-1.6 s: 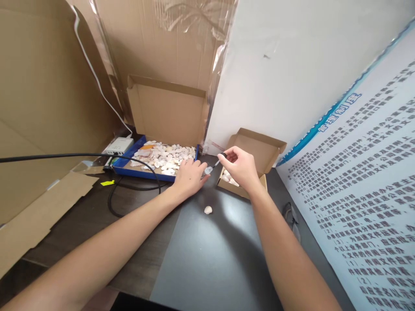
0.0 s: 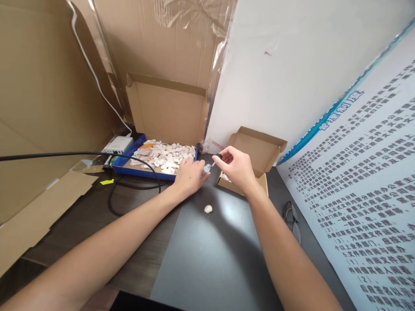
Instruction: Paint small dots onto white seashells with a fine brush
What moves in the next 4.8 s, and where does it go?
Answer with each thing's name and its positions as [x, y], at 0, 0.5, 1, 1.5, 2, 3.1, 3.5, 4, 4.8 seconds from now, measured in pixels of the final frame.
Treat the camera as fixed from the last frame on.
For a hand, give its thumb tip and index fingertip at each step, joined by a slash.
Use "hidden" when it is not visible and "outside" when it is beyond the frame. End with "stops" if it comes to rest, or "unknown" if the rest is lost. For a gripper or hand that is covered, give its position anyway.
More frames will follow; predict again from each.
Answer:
fine brush with black cap handle: [217, 159] [219, 158] [219, 158] [221, 157] [224, 155] [243, 188] [240, 195] [237, 196] [236, 198]
left hand: [207, 172]/[202, 171] [207, 172]/[202, 171] [208, 172]/[204, 171] [208, 172]/[203, 170] [208, 174]/[201, 172] [210, 212]/[208, 209] [214, 208]/[213, 205] [214, 207]/[215, 202] [217, 208]/[212, 201]
right hand: [214, 158]/[220, 161] [217, 156]/[222, 159] [216, 155]/[222, 159] [219, 153]/[224, 158] [225, 150]/[229, 155] [248, 184]/[243, 184] [245, 190]/[239, 191] [243, 196]/[238, 193] [241, 198]/[237, 193]

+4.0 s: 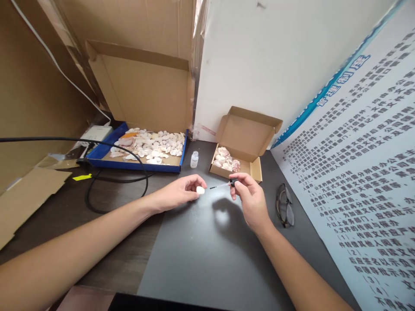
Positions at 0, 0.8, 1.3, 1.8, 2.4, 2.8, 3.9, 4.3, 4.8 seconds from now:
small white seashell: [200, 190] [202, 190] [204, 194] [205, 194] [204, 194] [203, 194] [197, 182] stops
fine brush with black cap handle: [228, 183] [227, 185] [226, 186] [226, 188] [226, 188] [226, 188] [207, 151] [208, 152] [211, 148]
left hand: [204, 196]/[206, 191] [207, 198]/[202, 191] [210, 200]/[203, 201] [212, 197]/[203, 201] [208, 198]/[202, 200] [208, 198]/[202, 200] [197, 186]/[194, 188] stops
right hand: [234, 183]/[230, 180] [232, 184]/[228, 180] [231, 189]/[228, 184] [230, 189]/[227, 185] [230, 190]/[227, 185] [230, 188]/[227, 184] [207, 149]/[211, 151] [209, 149]/[212, 152] [214, 146]/[215, 148]

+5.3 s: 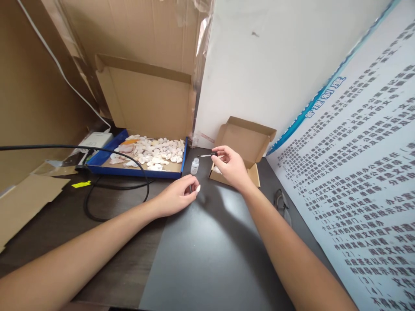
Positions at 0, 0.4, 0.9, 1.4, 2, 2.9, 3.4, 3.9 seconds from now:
small white seashell: [198, 188] [197, 191] [198, 191] [198, 192] [198, 192] [199, 195] [199, 195] [210, 206]
fine brush with black cap handle: [211, 155] [208, 158] [211, 157] [208, 158] [209, 157] [209, 158] [216, 153] [233, 191]
left hand: [199, 192]/[196, 195] [197, 193]/[196, 196] [197, 194]/[195, 196] [198, 194]/[195, 196] [199, 195]/[196, 198] [202, 197]/[198, 201] [202, 199]/[197, 201] [212, 211]/[208, 212]
right hand: [213, 158]/[211, 154] [210, 163]/[208, 157] [213, 161]/[211, 156] [211, 162]/[209, 157] [212, 162]/[210, 157] [210, 159]/[212, 158] [219, 156]/[221, 155] [239, 188]/[235, 191]

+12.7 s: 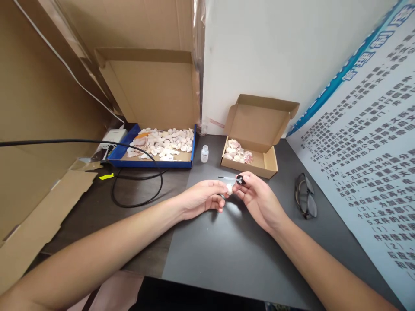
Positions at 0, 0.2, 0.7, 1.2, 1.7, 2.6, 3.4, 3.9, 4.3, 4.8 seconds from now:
small white seashell: [229, 187] [227, 187] [221, 182] stops
fine brush with black cap handle: [236, 179] [235, 178] [247, 176] [241, 179] [242, 181] [244, 176] [243, 179] [243, 180] [239, 181] [241, 182]
left hand: [234, 192]/[228, 193] [232, 190]/[227, 192] [227, 185]/[222, 188] [227, 184]/[221, 186] [225, 186]/[222, 185] [226, 186]/[223, 186] [221, 181]/[221, 184] stops
right hand: [243, 175]/[240, 180] [242, 175]/[239, 179] [249, 173]/[249, 173] [245, 175]/[245, 176] [244, 177]/[245, 177] [247, 175]/[247, 175] [246, 182]/[246, 177] [246, 183]/[245, 177] [243, 185]/[243, 179] [244, 185]/[244, 180]

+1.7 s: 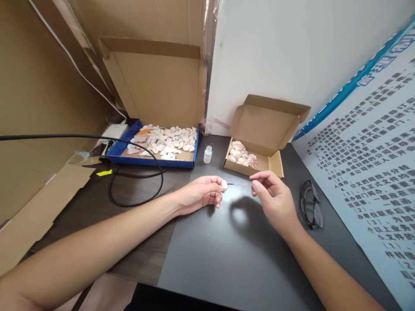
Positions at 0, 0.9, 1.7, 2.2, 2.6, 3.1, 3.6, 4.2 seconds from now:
right hand: [250, 181]/[250, 181] [253, 180]/[253, 179] [251, 186]/[252, 181] stops

